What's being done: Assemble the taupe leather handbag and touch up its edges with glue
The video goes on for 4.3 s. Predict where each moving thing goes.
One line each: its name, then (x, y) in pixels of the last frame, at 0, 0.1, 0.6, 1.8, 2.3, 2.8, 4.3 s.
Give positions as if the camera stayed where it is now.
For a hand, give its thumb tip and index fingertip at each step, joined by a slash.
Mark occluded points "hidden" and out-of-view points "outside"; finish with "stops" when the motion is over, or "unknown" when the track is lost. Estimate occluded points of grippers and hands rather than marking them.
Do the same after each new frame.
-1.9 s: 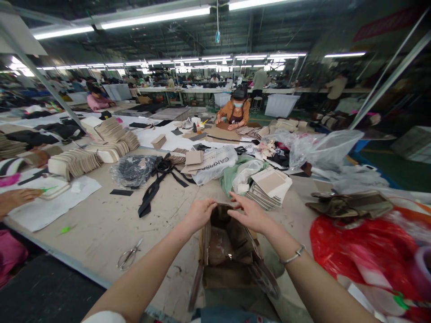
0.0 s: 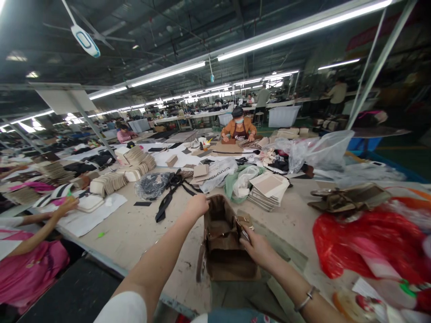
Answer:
left hand: (210, 201)/(205, 205) (209, 201)/(205, 204) (207, 199)/(202, 212) (206, 202)/(205, 205) (218, 205)/(215, 205) (213, 205)/(213, 210) (215, 204)/(217, 209)
right hand: (243, 239)/(240, 225) (243, 241)/(240, 226) (245, 245)/(240, 229) (252, 259)/(241, 238) (249, 272)/(245, 267) (262, 250)/(259, 251) (223, 197)/(218, 195)

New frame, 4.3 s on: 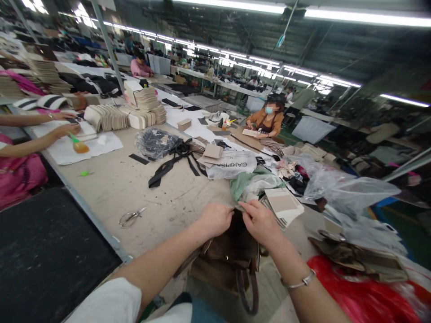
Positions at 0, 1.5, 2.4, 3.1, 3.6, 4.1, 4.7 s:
taupe handbag with wrapped handles: (229, 249) (224, 245) (228, 245) (228, 243) (230, 239) (233, 241) (238, 245)
olive fabric piece: hidden hidden hidden hidden (272, 248) (281, 287) (280, 288)
left hand: (233, 212)/(230, 216) (228, 210)/(227, 216) (227, 209)/(226, 215) (229, 208)/(228, 214) (234, 211)/(231, 209) (235, 205)/(233, 206) (216, 202)/(223, 200)
right hand: (248, 210)/(240, 203) (238, 207)/(233, 208) (237, 208)/(232, 206) (242, 205)/(238, 206) (288, 221)/(287, 219) (302, 264)/(298, 266) (257, 263)/(266, 239)

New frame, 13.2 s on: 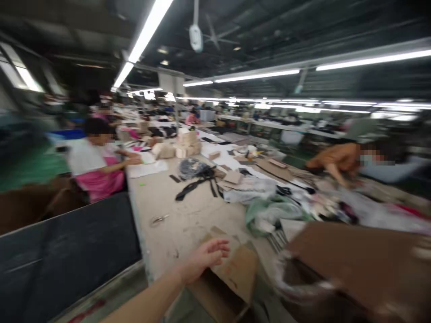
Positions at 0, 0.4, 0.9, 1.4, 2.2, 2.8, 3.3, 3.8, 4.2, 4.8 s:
taupe handbag with wrapped handles: hidden (250, 283) (239, 278) (227, 250) (225, 276) (228, 247) (220, 255) (220, 256) (223, 255) (218, 254)
left hand: (223, 253)/(229, 245) (215, 303)/(228, 252) (208, 296)/(219, 273) (211, 222)/(215, 226) (194, 197)/(203, 196) (207, 226)/(211, 224) (212, 242)/(218, 229) (213, 236)/(221, 230) (213, 236)/(222, 229) (205, 240)/(222, 233)

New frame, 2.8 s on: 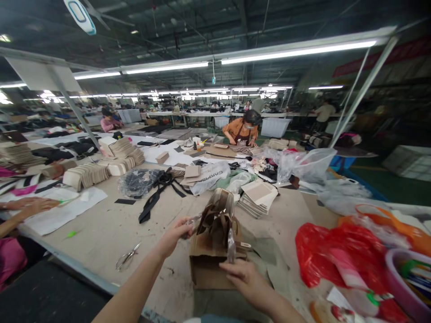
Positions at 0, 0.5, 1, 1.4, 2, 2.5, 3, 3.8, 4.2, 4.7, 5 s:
taupe handbag with wrapped handles: (219, 229) (215, 240) (215, 240) (216, 239) (214, 240) (215, 241) stops
left hand: (194, 225)/(195, 221) (204, 235)/(203, 221) (202, 230)/(205, 221) (202, 230)/(206, 219) (196, 238)/(208, 223) (202, 229)/(205, 222) (200, 227)/(204, 226) (201, 226)/(203, 228) (201, 225)/(202, 227) (201, 225)/(202, 223) (201, 224)/(204, 221)
right hand: (230, 277)/(219, 266) (223, 288)/(210, 281) (207, 228)/(214, 231) (219, 213)/(219, 215) (219, 214)/(217, 217) (214, 221)/(209, 219) (211, 219)/(217, 223) (211, 214)/(215, 217) (211, 214)/(214, 217) (211, 213)/(214, 216) (212, 214)/(214, 211)

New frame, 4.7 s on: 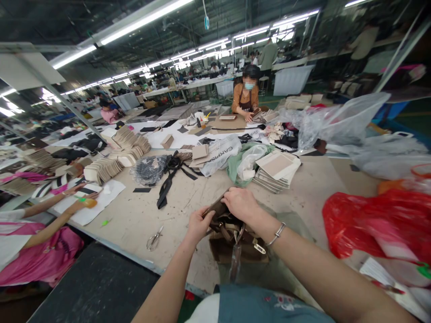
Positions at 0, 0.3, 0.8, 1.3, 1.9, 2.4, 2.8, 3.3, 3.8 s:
left hand: (215, 212)/(216, 208) (215, 211)/(217, 207) (215, 213)/(218, 209) (218, 201)/(222, 200) (215, 199)/(219, 200) (218, 201)/(220, 204) (218, 202)/(220, 206) (226, 195)/(224, 199) (226, 197)/(224, 201)
right hand: (223, 199)/(228, 201) (225, 199)/(227, 195) (225, 199)/(227, 199) (228, 197)/(225, 190) (229, 196)/(225, 193) (230, 193)/(230, 193) (230, 193)/(231, 193) (232, 192)/(233, 191) (237, 189)/(238, 190)

